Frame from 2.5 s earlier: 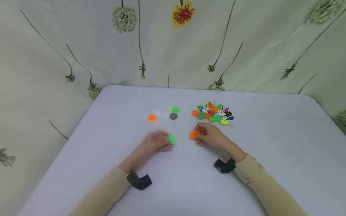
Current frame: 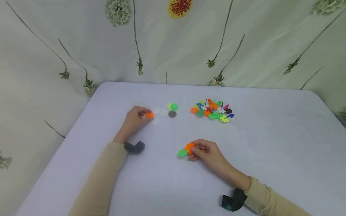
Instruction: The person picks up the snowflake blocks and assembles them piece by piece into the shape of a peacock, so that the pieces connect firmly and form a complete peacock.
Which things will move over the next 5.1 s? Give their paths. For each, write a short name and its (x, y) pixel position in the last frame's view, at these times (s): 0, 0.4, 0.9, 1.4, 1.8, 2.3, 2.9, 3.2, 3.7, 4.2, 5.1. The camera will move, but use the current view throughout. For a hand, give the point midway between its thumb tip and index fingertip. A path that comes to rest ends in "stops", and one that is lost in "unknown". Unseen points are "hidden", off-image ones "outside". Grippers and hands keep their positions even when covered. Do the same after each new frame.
green snowflake block: (183, 154) (183, 155) (185, 159) (187, 161) (188, 161) (189, 163) (189, 150) (194, 153) (194, 157) (194, 158) (193, 161)
orange snowflake block: (190, 148) (189, 148) (189, 151) (190, 153) (190, 154) (190, 155) (189, 143) (192, 145) (188, 150) (188, 151) (187, 154)
orange snowflake block: (150, 116) (150, 118) (182, 146) (182, 147) (182, 148) (183, 150) (182, 141) (185, 148) (183, 157) (183, 158) (182, 162)
yellow snowflake block: hidden hidden (149, 116) (149, 116) (149, 116) (149, 116) (149, 116) (149, 116) (147, 117) (143, 116) (187, 143)
left hand: (144, 115) (144, 118) (175, 145) (174, 148) (175, 148) (175, 151) (175, 143) (165, 132) (143, 116) (139, 116) (181, 140)

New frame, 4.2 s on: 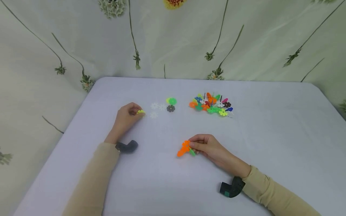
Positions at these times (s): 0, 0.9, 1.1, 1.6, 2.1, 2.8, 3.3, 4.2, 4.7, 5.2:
orange snowflake block: (181, 153) (180, 157) (180, 157) (181, 158) (181, 152) (183, 145) (182, 145) (181, 149) (181, 154) (182, 156)
yellow snowflake block: (141, 112) (185, 138) (185, 139) (186, 140) (189, 135) (191, 131) (192, 133) (191, 138) (188, 144) (189, 144)
white snowflake block: (154, 115) (154, 115) (154, 115) (154, 115) (154, 115) (154, 115) (154, 115) (164, 123) (183, 135) (184, 136)
left hand: (137, 112) (179, 135) (180, 136) (181, 136) (185, 136) (188, 137) (178, 132) (159, 120) (178, 132) (178, 134)

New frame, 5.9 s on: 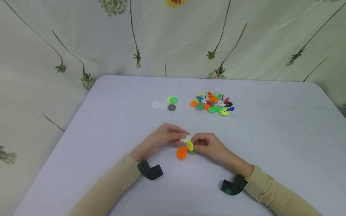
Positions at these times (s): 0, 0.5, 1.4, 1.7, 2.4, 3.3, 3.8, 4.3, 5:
green snowflake block: (192, 152) hidden hidden (192, 134) hidden (231, 124) stops
orange snowflake block: (187, 149) (186, 149) (187, 142) (189, 139) (195, 138) (239, 128) stops
orange snowflake block: (182, 154) (181, 153) (185, 146) (188, 143) (197, 143) (236, 134) stops
yellow snowflake block: (190, 145) (189, 145) (190, 140) (192, 137) (196, 132) (245, 125) stops
white snowflake block: (185, 139) (186, 139) (186, 133) (186, 131) (188, 132) (248, 122) stops
white snowflake block: (156, 104) (156, 104) (156, 104) (156, 104) (156, 104) (156, 104) (153, 104) (167, 124) (193, 159)
brown snowflake block: (172, 107) (172, 107) (172, 107) (172, 107) (172, 107) (172, 107) (171, 108) (196, 161) (203, 163)
left hand: (180, 135) (179, 136) (178, 133) (177, 134) (185, 138) (146, 103) (146, 104) unknown
right hand: (183, 146) (181, 140) (183, 139) (187, 139) (192, 134) unknown

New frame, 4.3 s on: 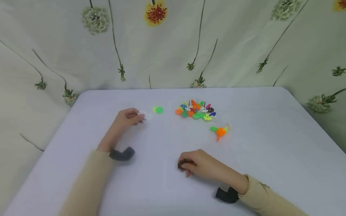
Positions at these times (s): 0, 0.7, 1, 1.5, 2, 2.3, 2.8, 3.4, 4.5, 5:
white snowflake block: (154, 132) (180, 163) (182, 166) (186, 164) (184, 164) (183, 162) (190, 153) (185, 159) (189, 183) (189, 182)
white snowflake block: (148, 116) (148, 116) (148, 116) (148, 116) (148, 116) (149, 115) (169, 153) (175, 165) (179, 170) (179, 170)
brown snowflake block: (183, 164) (189, 165) (189, 170) (191, 169) (189, 169) (189, 168) (191, 162) (188, 167) (186, 175) (186, 175)
right hand: (173, 166) (183, 169) (182, 174) (184, 172) (182, 171) (182, 171) (184, 164) (181, 173) (181, 178) (182, 180)

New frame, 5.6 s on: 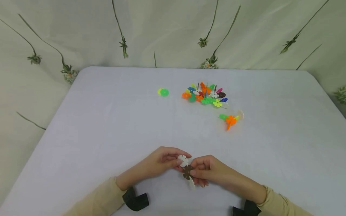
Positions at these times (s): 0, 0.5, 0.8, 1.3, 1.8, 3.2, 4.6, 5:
white snowflake block: (191, 182) (193, 181) (193, 179) (192, 176) (193, 176) (189, 163) (193, 139) (193, 139)
white snowflake block: (183, 161) (182, 160) (181, 158) (181, 157) (183, 160) (192, 147) (209, 140) (208, 144)
brown snowflake block: (188, 172) (188, 171) (188, 169) (190, 164) (190, 166) (193, 155) (200, 142) (200, 144)
yellow snowflake block: (159, 92) (159, 92) (159, 92) (159, 92) (159, 92) (160, 92) (192, 150) (192, 150)
left hand: (179, 160) (177, 163) (177, 160) (176, 160) (178, 160) (155, 93) (185, 150) (185, 147)
right hand: (183, 175) (184, 172) (184, 171) (186, 168) (187, 168) (187, 159) (193, 146) (191, 148)

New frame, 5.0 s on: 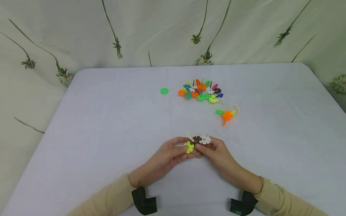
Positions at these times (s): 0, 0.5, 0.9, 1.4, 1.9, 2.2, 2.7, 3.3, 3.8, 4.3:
white snowflake block: (189, 136) (190, 137) (189, 136) (185, 140) (184, 143) (184, 142) (187, 140) (186, 145) stops
white snowflake block: (205, 140) (204, 140) (203, 139) (200, 143) stops
brown snowflake block: (196, 141) (195, 141) (195, 140) (192, 144) (190, 147) (191, 147) (192, 145) (192, 148) stops
yellow snowflake block: (189, 147) (190, 149) (188, 149) (189, 155) (188, 158) (188, 157) (188, 156) (188, 159) (189, 159) (190, 161)
left hand: (182, 145) (185, 144) (188, 149) (188, 149) (189, 154) (188, 151) (185, 157) (182, 159) (183, 160) (184, 163)
right hand: (187, 145) (186, 146) (186, 147) (186, 153) (185, 158) (183, 157) (185, 153) stops

